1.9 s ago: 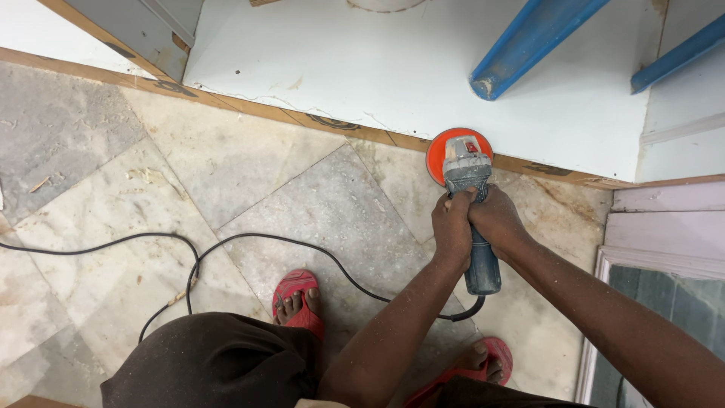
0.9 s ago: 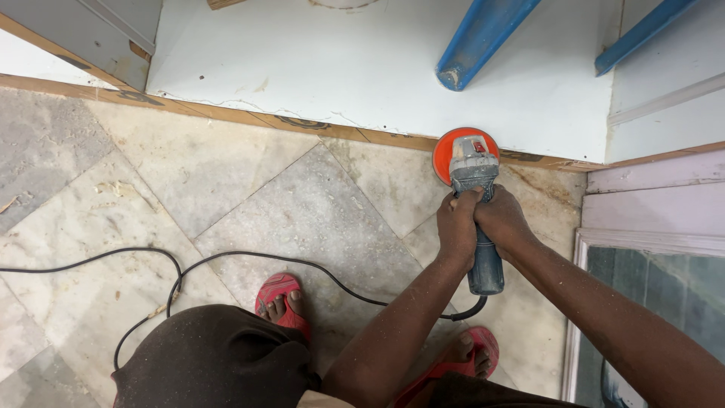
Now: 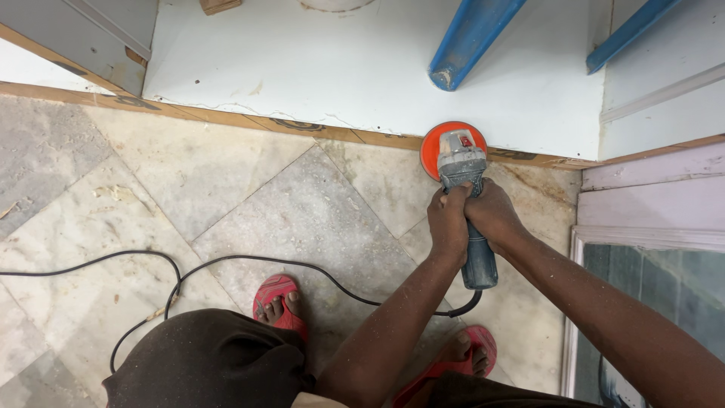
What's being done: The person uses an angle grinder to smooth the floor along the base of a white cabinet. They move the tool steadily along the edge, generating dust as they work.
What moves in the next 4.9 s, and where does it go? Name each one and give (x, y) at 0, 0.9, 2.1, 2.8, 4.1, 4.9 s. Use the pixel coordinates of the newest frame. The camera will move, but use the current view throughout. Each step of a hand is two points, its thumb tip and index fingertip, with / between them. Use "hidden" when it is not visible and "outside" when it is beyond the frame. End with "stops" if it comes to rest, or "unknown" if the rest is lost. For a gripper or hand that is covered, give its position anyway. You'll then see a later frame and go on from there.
angle grinder with orange disc: (463, 179) (476, 185) (514, 192) (559, 200) (520, 198) (561, 201)
left hand: (466, 186)/(472, 189) (478, 192)/(483, 193) (521, 199)/(520, 201) (564, 206)/(560, 209) (527, 203)/(524, 203) (567, 207)/(562, 210)
right hand: (448, 198)/(456, 199) (461, 203)/(467, 206) (495, 207)/(505, 210) (537, 213)/(540, 208) (502, 210)/(511, 212) (539, 211)/(539, 211)

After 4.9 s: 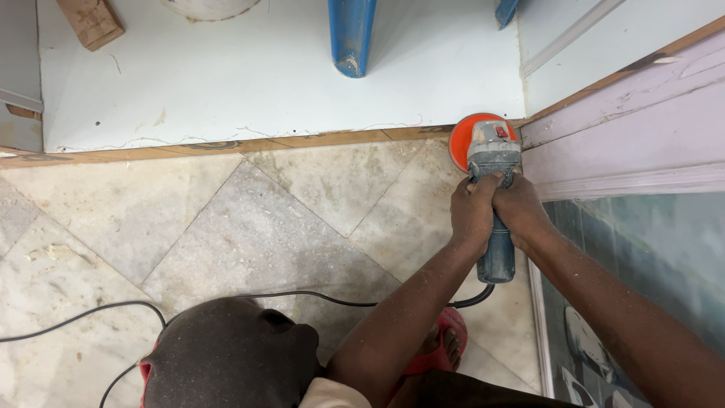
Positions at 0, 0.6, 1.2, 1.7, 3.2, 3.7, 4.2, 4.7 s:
angle grinder with orange disc: (495, 170) (478, 183) (472, 187) (478, 186) (449, 188) (469, 185) (449, 189) (439, 195)
left hand: (497, 176)/(500, 179) (481, 189)/(481, 189) (475, 195)/(473, 199) (484, 195)/(479, 198) (454, 195)/(451, 196) (473, 194)/(467, 195) (454, 197)/(453, 199) (443, 204)/(443, 204)
right hand: (475, 185)/(479, 184) (466, 200)/(464, 198) (447, 191)/(455, 198) (455, 191)/(460, 197) (427, 195)/(438, 199) (447, 192)/(455, 192) (427, 197)/(437, 199) (416, 205)/(431, 210)

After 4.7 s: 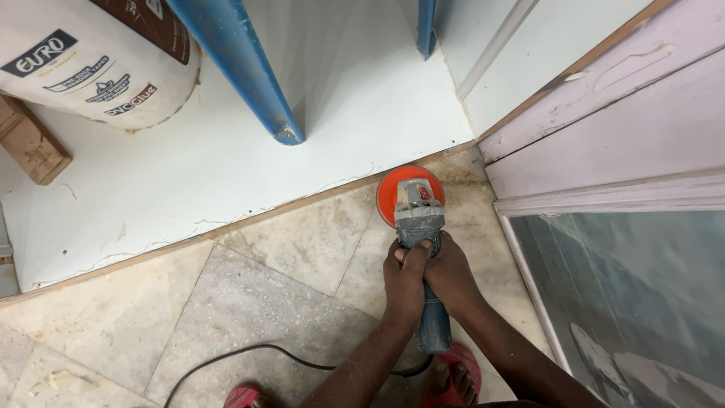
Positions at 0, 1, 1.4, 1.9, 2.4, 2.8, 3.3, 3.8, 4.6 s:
angle grinder with orange disc: (419, 233) (462, 198) (463, 196) (462, 194) (462, 196) (445, 220) (414, 228) (382, 235) (394, 260)
left hand: (425, 245)/(427, 239) (470, 207)/(465, 206) (472, 205)/(465, 209) (470, 205)/(463, 207) (471, 207)/(464, 209) (453, 233)/(449, 228) (418, 239)/(421, 236) (384, 247)/(391, 243) (398, 280)/(404, 258)
right hand: (397, 252)/(416, 248) (439, 210)/(447, 203) (441, 205)/(448, 205) (438, 204)/(444, 204) (439, 205)/(443, 208) (423, 236)/(432, 233) (393, 245)/(406, 241) (362, 255)/(379, 250) (374, 278)/(389, 269)

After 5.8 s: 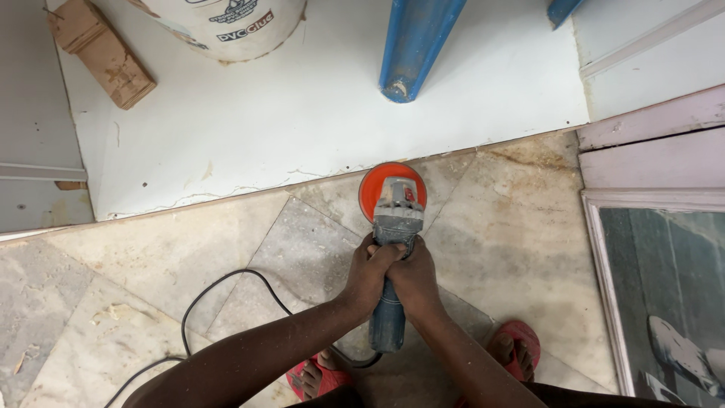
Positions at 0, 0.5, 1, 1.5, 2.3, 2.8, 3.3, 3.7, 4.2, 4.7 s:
angle grinder with orange disc: (395, 232) (416, 222) (425, 220) (391, 229) (405, 238) (507, 220) (503, 223) (506, 216) (518, 212) (511, 211)
left hand: (398, 247)/(402, 238) (418, 236)/(422, 226) (426, 234)/(430, 230) (393, 244)/(399, 238) (389, 262)/(395, 241) (387, 165)/(386, 153) (387, 174)/(387, 172) (380, 182)/(388, 160) (403, 152)/(405, 152) (382, 154)/(383, 141)
right hand: (374, 249)/(386, 240) (392, 234)/(401, 231) (401, 232)/(411, 229) (369, 245)/(381, 239) (379, 252)/(391, 242) (475, 227)/(490, 217) (470, 232)/(483, 222) (474, 226)/(484, 218) (486, 222)/(495, 213) (479, 221)/(489, 212)

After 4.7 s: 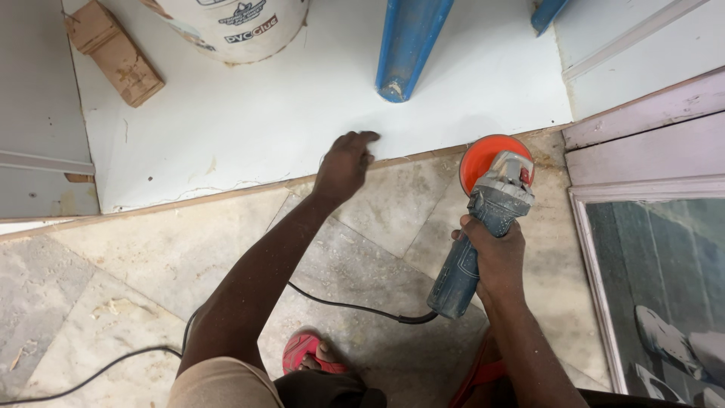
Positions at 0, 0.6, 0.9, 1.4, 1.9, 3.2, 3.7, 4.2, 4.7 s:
angle grinder with orange disc: (495, 211) (479, 215) (483, 214) (443, 219) (411, 226) (376, 234) (389, 228) (388, 231) (363, 239)
left hand: (373, 157)/(373, 145) (380, 156)/(379, 155) (347, 120)/(346, 118) (396, 227)/(406, 257) (416, 245)/(413, 230) (378, 255)/(377, 238) (392, 248)/(392, 237) (389, 249)/(390, 237) (366, 257)/(367, 242)
right hand: (464, 220)/(474, 213) (450, 224)/(458, 216) (452, 225)/(461, 217) (416, 231)/(423, 223) (388, 238)/(400, 235) (355, 250)/(368, 242) (367, 243)/(380, 236) (365, 243)/(378, 237) (342, 256)/(356, 248)

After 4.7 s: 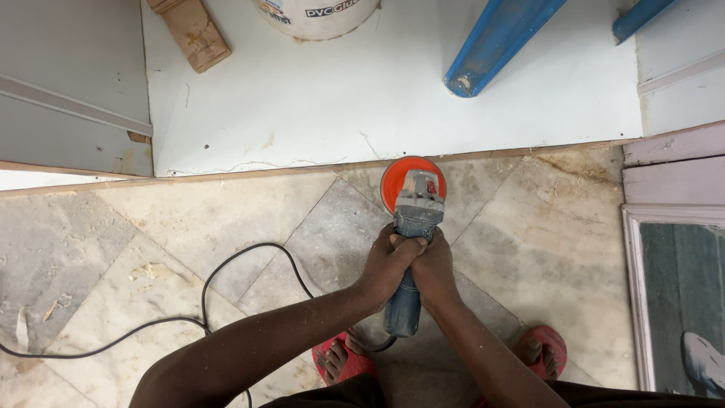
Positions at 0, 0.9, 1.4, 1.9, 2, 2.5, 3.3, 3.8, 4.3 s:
angle grinder with orange disc: (416, 224) (393, 225) (415, 220) (376, 227) (379, 226) (387, 219) (366, 230) (364, 221) (335, 219)
left hand: (421, 242)/(417, 228) (397, 241)/(396, 227) (418, 238)/(418, 231) (381, 244)/(383, 231) (381, 244)/(383, 229) (388, 237)/(392, 230) (367, 250)/(370, 237) (364, 240)/(370, 232) (335, 238)/(342, 228)
right hand: (394, 238)/(405, 232) (372, 239)/(385, 233) (391, 232)/(405, 227) (356, 240)/(370, 233) (356, 242)/(367, 237) (365, 232)/(380, 226) (344, 246)/(354, 242) (342, 236)/(352, 231) (315, 235)/(335, 229)

